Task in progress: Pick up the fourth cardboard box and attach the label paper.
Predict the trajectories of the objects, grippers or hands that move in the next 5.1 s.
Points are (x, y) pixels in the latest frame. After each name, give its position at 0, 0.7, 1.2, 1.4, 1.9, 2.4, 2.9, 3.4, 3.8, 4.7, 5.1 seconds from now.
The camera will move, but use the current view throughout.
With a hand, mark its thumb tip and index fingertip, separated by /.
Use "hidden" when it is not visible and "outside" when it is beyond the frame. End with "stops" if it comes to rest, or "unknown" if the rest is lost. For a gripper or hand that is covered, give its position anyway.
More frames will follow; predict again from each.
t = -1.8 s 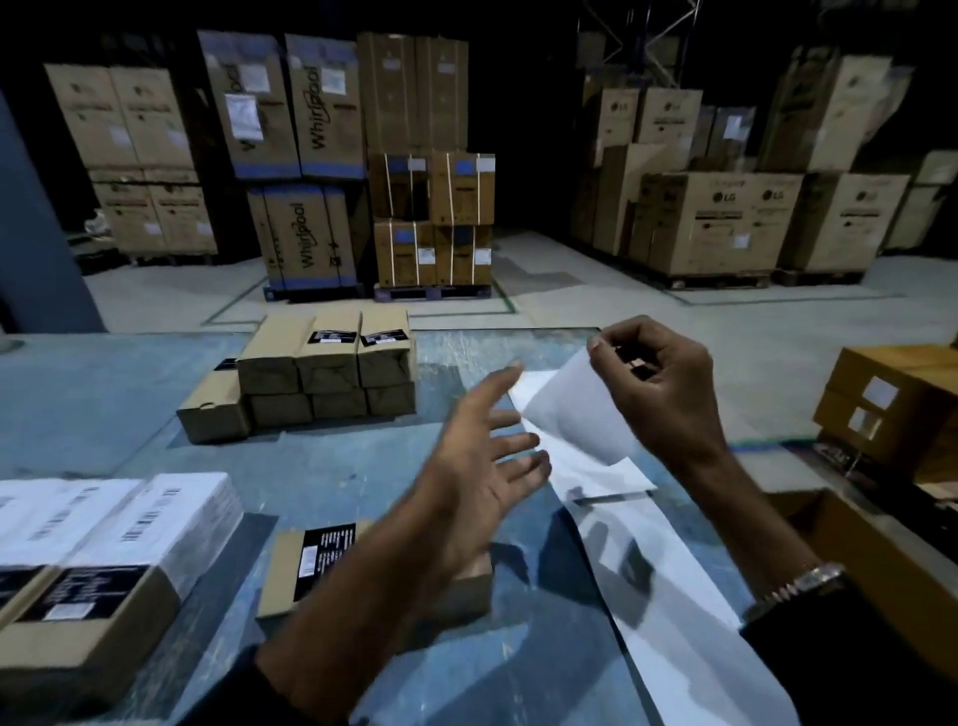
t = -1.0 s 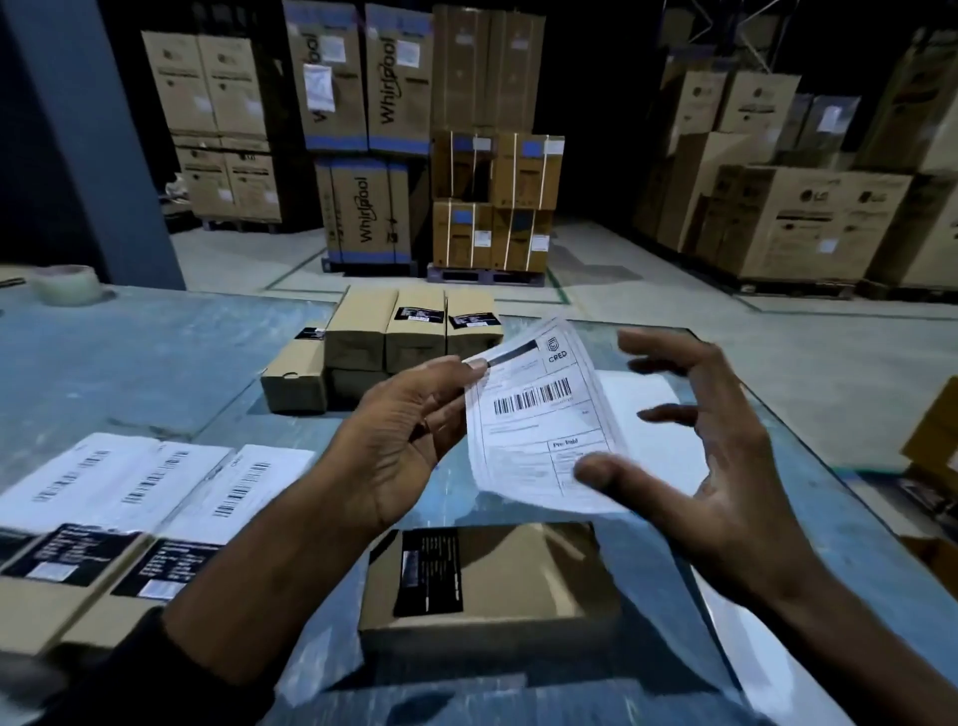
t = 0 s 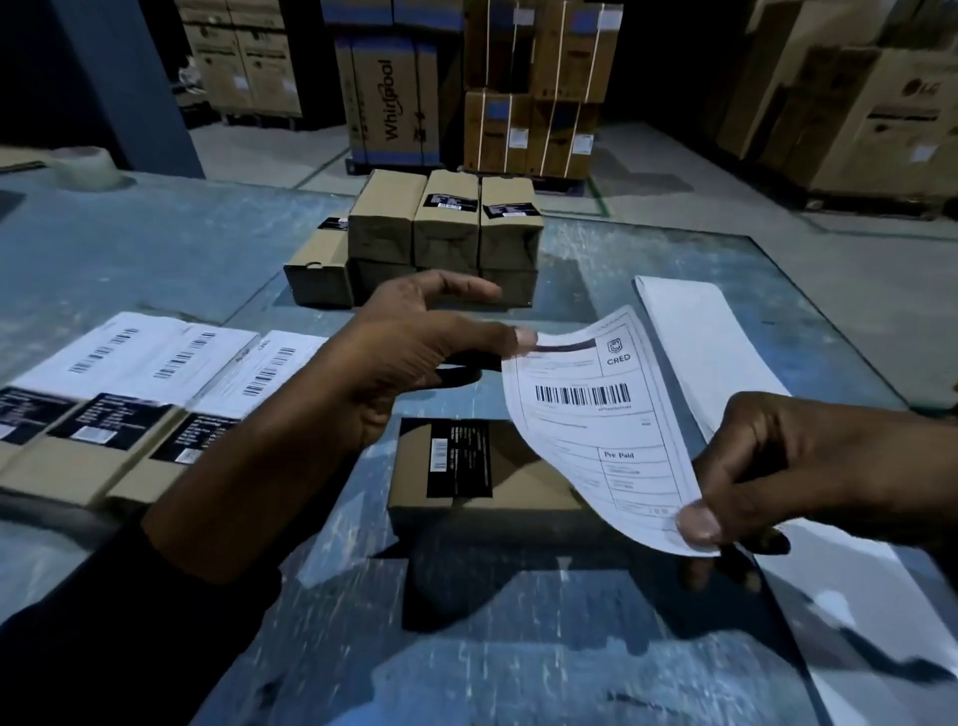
white shipping label: (599, 431) (578, 481) (580, 487) (577, 487) (575, 490) (571, 499) (577, 493) (574, 498) (578, 495) (584, 496) (586, 496)
left hand: (526, 350)/(503, 301) (514, 393)/(503, 357) (514, 400)/(504, 368) (513, 404)/(504, 370) (509, 410)/(497, 382) (510, 420)/(500, 383) (525, 478)/(509, 346) (527, 474)/(511, 369) (522, 457)/(512, 364) (578, 437)/(518, 354) (537, 427)/(516, 362)
right hand: (666, 517)/(683, 562) (654, 588)/(661, 614) (655, 586)/(656, 613) (654, 591)/(656, 617) (652, 588)/(657, 616) (652, 593)/(676, 632) (596, 451)/(609, 375) (585, 392)/(580, 418) (571, 421)/(564, 406) (556, 454)/(571, 405) (566, 464)/(561, 390)

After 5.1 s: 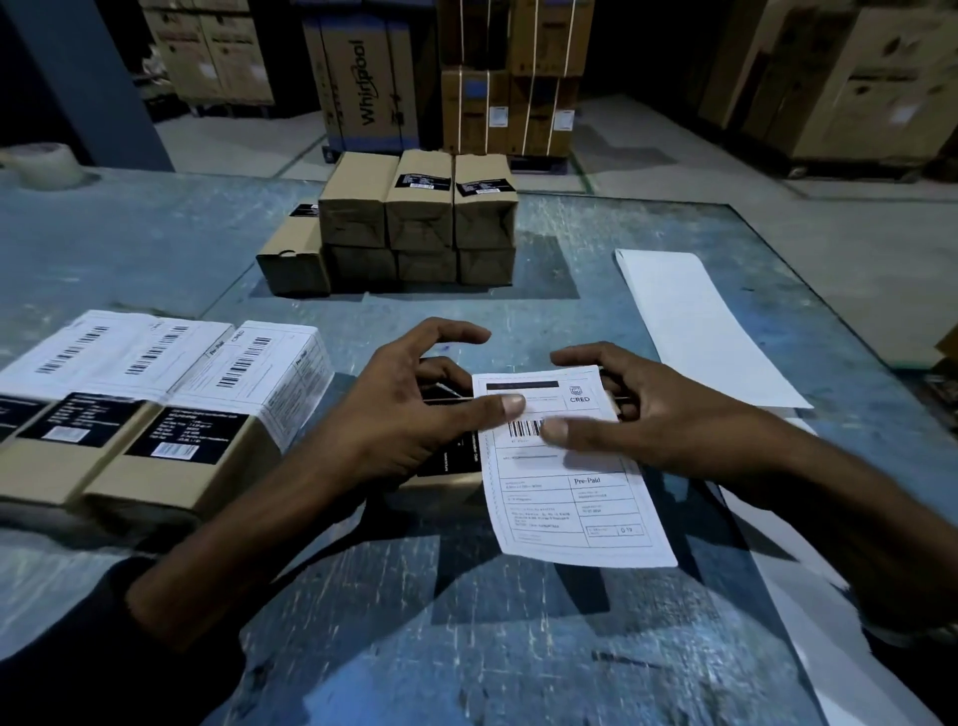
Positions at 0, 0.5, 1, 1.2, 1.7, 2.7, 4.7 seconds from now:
white shipping label: (566, 467) (565, 469) (569, 470) (566, 460) (562, 475) (588, 367) (559, 351)
small cardboard box with black sticker: (486, 454) (487, 463) (486, 455) (494, 453) (510, 461) (570, 322) (512, 283)
left hand: (514, 402)/(492, 339) (534, 447)/(494, 338) (496, 361)/(487, 341) (491, 338)/(482, 347) (474, 558)/(441, 334) (557, 353)/(493, 283) (553, 300)/(605, 311)
right hand: (542, 436)/(540, 365) (529, 396)/(550, 390) (518, 444)/(537, 391) (529, 398)/(552, 386) (561, 464)/(543, 435) (632, 328)/(615, 295) (574, 281)/(606, 256)

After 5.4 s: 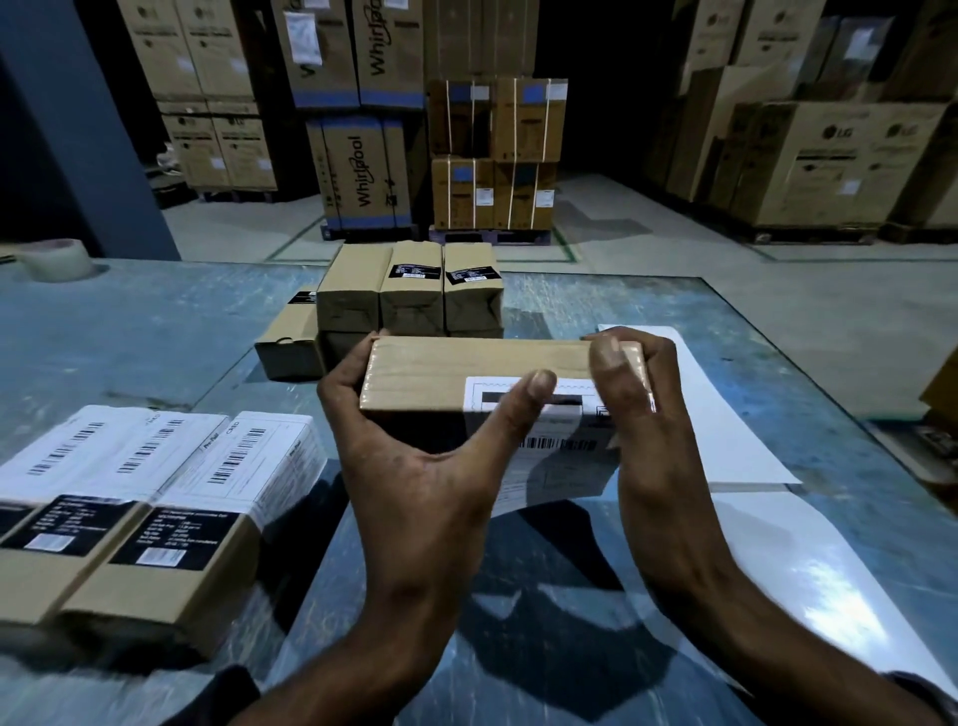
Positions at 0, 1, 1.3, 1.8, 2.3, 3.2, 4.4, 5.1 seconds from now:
white shipping label: (551, 445) (537, 438) (545, 438) (544, 443) (540, 443) (615, 411) (555, 431) (556, 474)
small cardboard box with black sticker: (504, 392) (497, 388) (497, 387) (499, 392) (500, 384) (537, 417) (541, 512) (528, 511)
left hand: (535, 362)/(497, 354) (495, 346)/(398, 312) (472, 356)/(388, 325) (456, 360)/(391, 329) (429, 345)/(399, 321) (516, 490)/(537, 357) (524, 565)/(521, 468) (515, 552)/(525, 449)
right hand: (600, 354)/(574, 361) (589, 371)/(572, 350) (658, 355)/(580, 322) (638, 344)/(587, 307) (659, 321)/(577, 310) (633, 361)/(600, 376) (611, 567)/(575, 500) (590, 559)/(539, 453)

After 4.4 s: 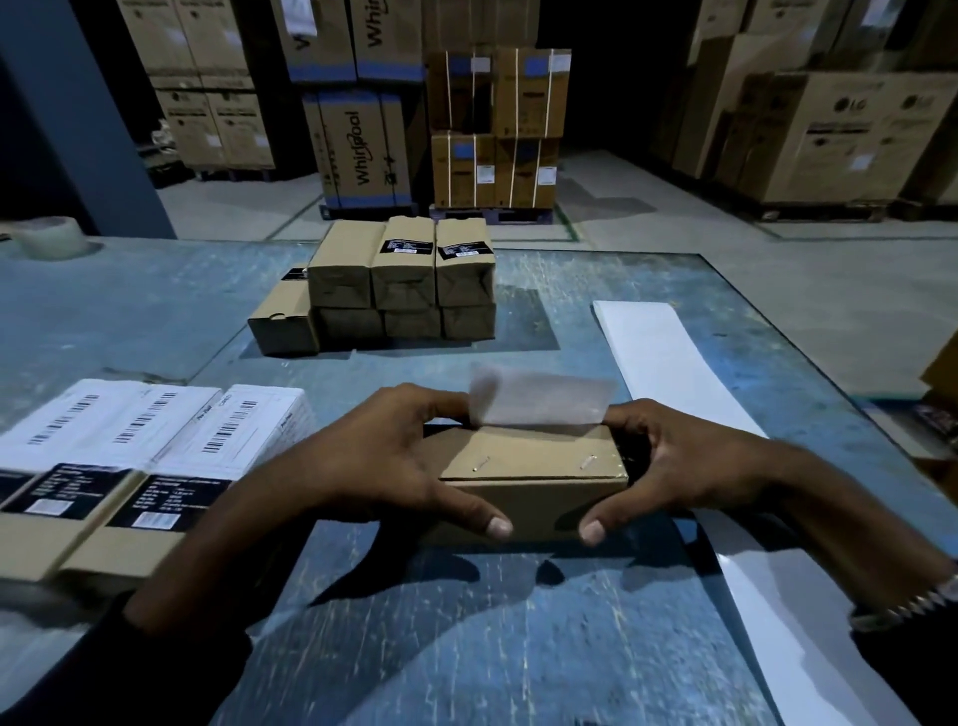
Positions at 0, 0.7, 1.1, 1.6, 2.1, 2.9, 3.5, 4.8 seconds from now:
white shipping label: (539, 401) (539, 443) (536, 446) (539, 458) (556, 454) (545, 461) (548, 439) (547, 452)
left hand: (505, 528)/(506, 438) (497, 516)/(509, 419) (497, 502)/(504, 415) (496, 498)/(507, 414) (500, 504)/(511, 448) (509, 506)/(510, 443) (502, 455)/(508, 439) (472, 485)/(513, 440)
right hand: (591, 531)/(556, 467) (571, 524)/(524, 423) (570, 512)/(523, 402) (576, 517)/(525, 427) (587, 538)/(529, 439) (540, 442)/(534, 443) (544, 472)/(530, 443) (582, 503)/(532, 421)

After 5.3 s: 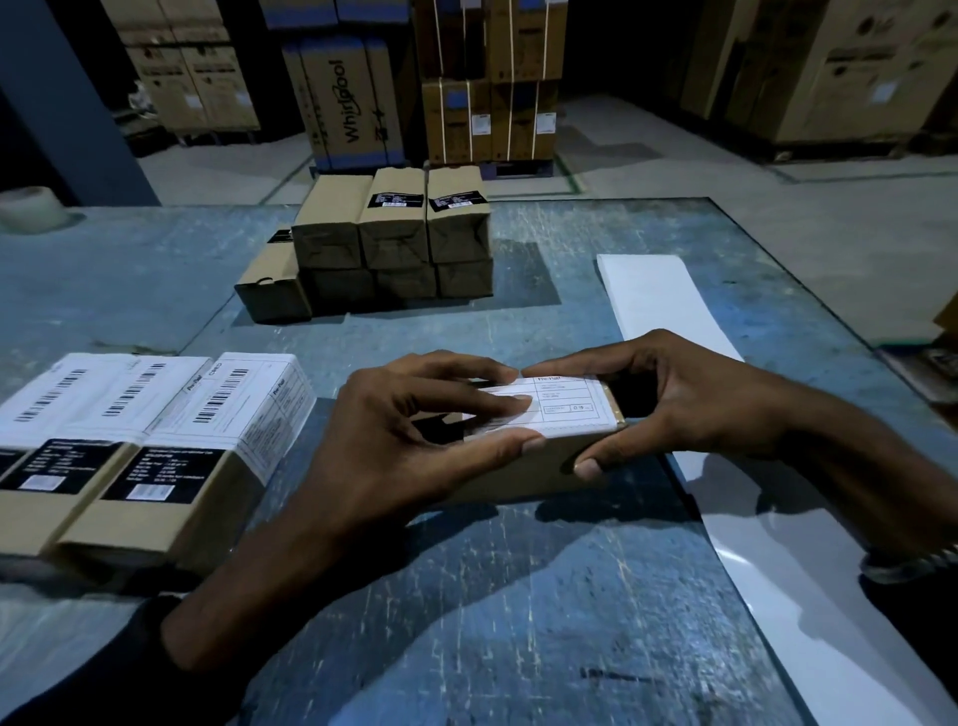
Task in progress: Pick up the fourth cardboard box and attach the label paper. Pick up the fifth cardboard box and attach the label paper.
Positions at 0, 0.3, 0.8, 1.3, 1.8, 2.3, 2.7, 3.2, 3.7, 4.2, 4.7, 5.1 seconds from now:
white shipping label: (551, 406) (550, 407) (538, 399) (537, 404) (533, 401) (539, 398) (530, 377) (468, 372) (328, 394) (299, 384) (289, 399) (289, 399)
small cardboard box with black sticker: (512, 446) (515, 446) (505, 447) (507, 444) (512, 446) (504, 430) (492, 422) (468, 445) (318, 474) (289, 461) (258, 471) (258, 471)
small cardboard box with black sticker: (272, 280) (272, 280) (272, 280) (272, 280) (272, 280) (272, 280) (272, 280) (272, 280) (272, 280) (272, 280) (277, 261) (270, 257)
left hand: (521, 441)/(514, 401) (488, 438)/(512, 390) (501, 424)/(505, 368) (457, 450)/(501, 360) (499, 420)/(502, 369) (499, 449)/(490, 365) (520, 454)/(512, 407) (523, 510)/(503, 391) (341, 535)/(336, 427) (328, 502)/(315, 409) (315, 316)/(260, 268) (299, 276)/(254, 277)
right hand: (596, 474)/(534, 384) (602, 475)/(533, 385) (528, 439)/(515, 382) (599, 433)/(542, 378) (568, 427)/(533, 374) (594, 449)/(555, 373) (610, 372)/(555, 313) (519, 433)/(501, 319) (523, 440)/(505, 343) (526, 442)/(505, 354) (527, 435)/(502, 380) (525, 435)/(500, 383)

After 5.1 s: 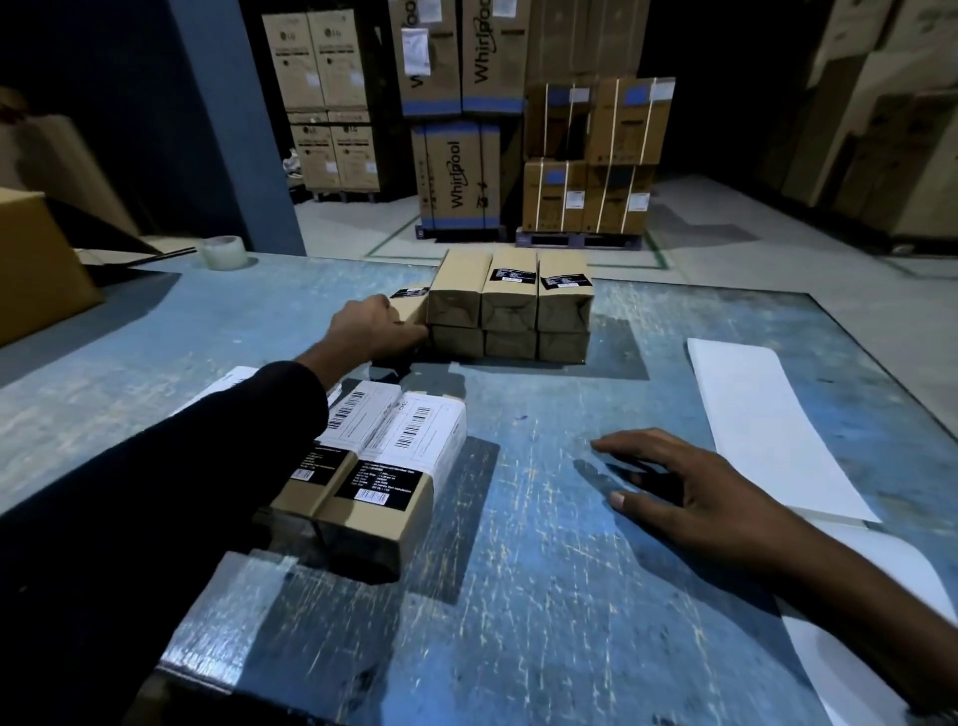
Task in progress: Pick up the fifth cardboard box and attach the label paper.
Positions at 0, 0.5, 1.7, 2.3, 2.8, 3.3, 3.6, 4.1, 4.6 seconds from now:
small cardboard box with black sticker: (407, 311) (484, 274) (669, 497) (616, 507) (587, 510) stops
long white strip of label paper: (816, 509) (816, 509) (816, 509) (816, 509) (816, 509) (816, 509) outside (878, 511) (803, 461)
left hand: (427, 329)/(390, 325) (478, 309)/(453, 281) (667, 536)/(643, 373) (657, 570)/(582, 466) outside/(895, 629) outside (921, 668)/(855, 644) (893, 607)/(903, 574) (902, 622)/(853, 560)
right hand: (612, 495)/(593, 444) (615, 472)/(600, 440) (703, 512)/(659, 410) (710, 521)/(662, 466) (759, 418)/(750, 400) (915, 594)/(829, 514) (909, 513)/(879, 507) (907, 276)/(945, 214) (792, 242)/(801, 223)

